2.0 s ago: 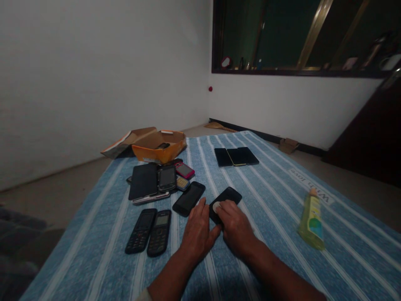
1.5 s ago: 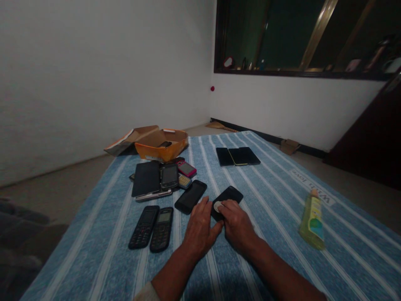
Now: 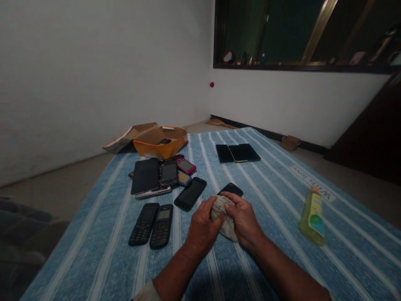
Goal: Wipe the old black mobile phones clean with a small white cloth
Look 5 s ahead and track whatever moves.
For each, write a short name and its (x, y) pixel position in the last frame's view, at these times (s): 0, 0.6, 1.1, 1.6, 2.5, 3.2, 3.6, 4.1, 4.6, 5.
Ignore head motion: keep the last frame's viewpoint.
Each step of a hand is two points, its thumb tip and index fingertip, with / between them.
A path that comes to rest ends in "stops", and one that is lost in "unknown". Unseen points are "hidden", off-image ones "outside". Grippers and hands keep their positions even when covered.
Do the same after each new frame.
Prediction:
small white cloth: (224, 215) (221, 212) (223, 209) (223, 201) (223, 212) (223, 218) (222, 217) (231, 193) (227, 199) (218, 207)
left hand: (221, 214)/(218, 198) (215, 213)/(216, 203) (223, 212)/(213, 194) (219, 209)/(219, 213) (227, 222)/(225, 203) (221, 212)/(220, 210) (221, 215)/(220, 209) (215, 206)/(213, 203) (221, 217)/(219, 201) (220, 214)/(219, 204)
right hand: (223, 204)/(221, 195) (224, 209)/(219, 192) (227, 202)/(225, 205) (234, 196)/(229, 194) (226, 209)/(223, 214) (223, 209)/(222, 197) (219, 219)/(219, 218) (237, 196)/(234, 196) (236, 203)/(226, 194) (224, 210)/(220, 209)

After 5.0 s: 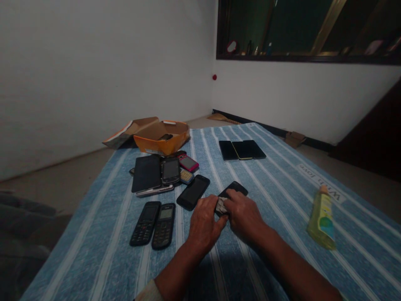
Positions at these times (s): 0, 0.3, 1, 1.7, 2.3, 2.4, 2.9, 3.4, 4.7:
small white cloth: (221, 206) (231, 191) (226, 189) (226, 193) (226, 194) (226, 194) (226, 195) (224, 196) (219, 212)
left hand: (224, 214)/(223, 204) (223, 216)/(221, 197) (224, 216)/(216, 194) (212, 203)/(216, 202) (212, 203)/(215, 206) (212, 203)/(214, 207) (213, 202)/(214, 210) (217, 213)/(211, 195) (222, 220)/(214, 196)
right hand: (228, 209)/(223, 208) (237, 193)/(234, 195) (233, 193)/(228, 193) (233, 198)/(223, 195) (232, 197)/(223, 195) (233, 197)/(223, 194) (232, 198)/(223, 195) (230, 201)/(222, 198) (224, 213)/(222, 219)

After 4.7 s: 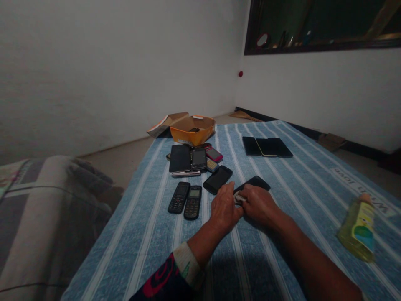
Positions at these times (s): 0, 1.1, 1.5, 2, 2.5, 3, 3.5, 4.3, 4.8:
small white cloth: (239, 198) (250, 194) (241, 201) (262, 182) (240, 194) (236, 193) (236, 192) (256, 175) (251, 174)
left hand: (241, 205)/(235, 183) (245, 208)/(239, 189) (244, 206)/(239, 187) (243, 207)/(239, 186) (241, 203)/(237, 184) (236, 202)/(234, 181) (234, 201)/(233, 181) (241, 202)/(235, 181) (241, 203)/(235, 180)
right hand: (244, 200)/(241, 205) (256, 198)/(253, 200) (246, 204)/(243, 206) (269, 185)/(265, 187) (244, 198)/(241, 199) (240, 197)/(237, 197) (239, 195)/(237, 196) (261, 177)/(257, 179) (256, 177)/(252, 178)

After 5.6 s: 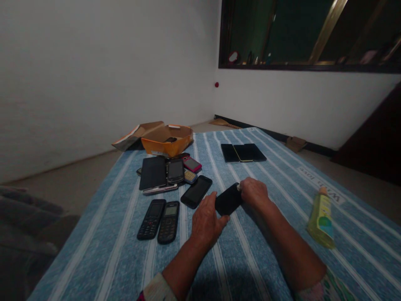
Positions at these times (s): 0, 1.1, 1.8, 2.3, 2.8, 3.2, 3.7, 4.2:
small white cloth: (239, 187) (239, 194) (234, 198) (235, 199) (221, 213) (219, 209) (215, 201) hidden
right hand: (245, 188)/(242, 189) (244, 197)/(240, 199) (241, 203)/(235, 203) (242, 202)/(236, 204) (227, 215)/(223, 216) (223, 209)/(221, 211) (219, 204)/(217, 204) unknown

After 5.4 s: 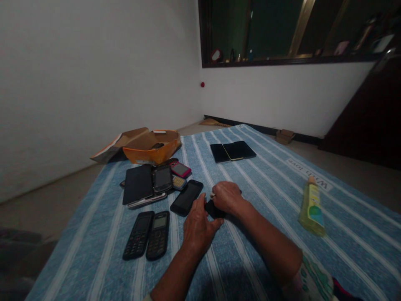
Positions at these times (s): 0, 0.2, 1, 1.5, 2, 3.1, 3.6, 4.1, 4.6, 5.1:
small white cloth: (212, 196) (221, 186) (226, 181) (223, 185) (227, 186) (225, 204) (218, 212) (222, 208) (225, 205) (220, 213)
left hand: (219, 219)/(206, 194) (219, 219)/(206, 195) (219, 219)/(207, 195) (219, 219)/(207, 195) (219, 220)/(208, 197) (222, 223)/(214, 205) (220, 227)/(213, 213) (217, 229)/(212, 215) (215, 227)/(213, 212) (215, 221)/(213, 209)
right hand: (216, 194)/(217, 194) (224, 186)/(223, 188) (229, 180)/(229, 183) (224, 185)/(224, 187) (231, 185)/(230, 188) (231, 210)/(226, 208) (226, 218)/(218, 218) (229, 212)/(221, 212) (234, 210)/(224, 210) (227, 215)/(219, 218)

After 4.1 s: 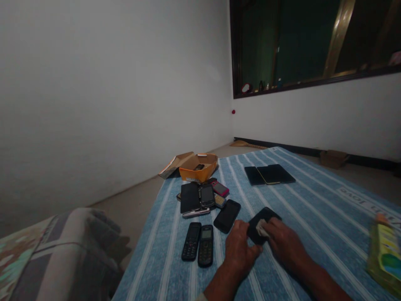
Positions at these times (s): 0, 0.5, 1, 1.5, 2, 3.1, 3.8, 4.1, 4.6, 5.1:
small white cloth: (262, 227) (265, 225) (260, 231) (262, 230) (261, 230) (268, 225) (259, 234) (257, 233) (273, 216) (263, 223)
left hand: (258, 248)/(253, 232) (256, 245)/(253, 229) (256, 239)/(253, 226) (255, 240)/(252, 224) (256, 240)/(252, 224) (257, 242)/(254, 224) (257, 239)/(254, 222) (257, 239)/(253, 221) (259, 241)/(253, 222) (260, 239)/(252, 219)
right hand: (270, 234)/(261, 231) (275, 232)/(263, 230) (268, 235)/(260, 237) (270, 233)/(261, 233) (270, 233)/(261, 233) (275, 231)/(266, 230) (264, 237)/(258, 238) (262, 236)/(257, 237) (280, 222)/(272, 220) (270, 228)/(264, 228)

